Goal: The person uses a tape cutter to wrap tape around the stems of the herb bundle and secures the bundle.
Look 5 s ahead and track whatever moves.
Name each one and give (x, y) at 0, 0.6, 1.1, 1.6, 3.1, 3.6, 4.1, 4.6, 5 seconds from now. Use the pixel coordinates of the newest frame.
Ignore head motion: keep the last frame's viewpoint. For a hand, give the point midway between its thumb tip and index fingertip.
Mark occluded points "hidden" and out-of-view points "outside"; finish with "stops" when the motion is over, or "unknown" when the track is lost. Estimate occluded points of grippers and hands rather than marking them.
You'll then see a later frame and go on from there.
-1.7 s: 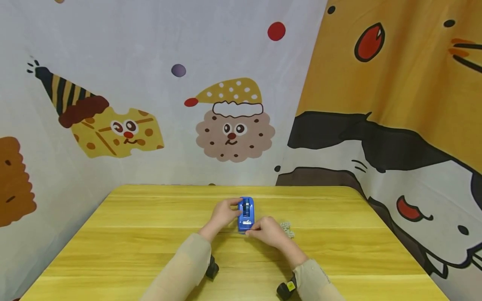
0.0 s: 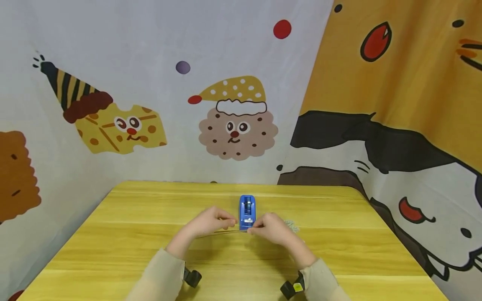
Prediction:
left hand: (237, 223) (234, 230) stops

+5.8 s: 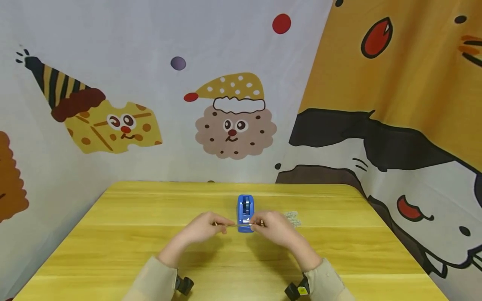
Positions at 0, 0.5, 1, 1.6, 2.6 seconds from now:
thin-stemmed herb bundle with pale flowers: (255, 224) (254, 233) (255, 243) (255, 247) (255, 248)
left hand: (231, 227) (225, 237) (225, 248) (224, 253) (222, 254)
right hand: (252, 228) (255, 236) (256, 245) (255, 250) (254, 251)

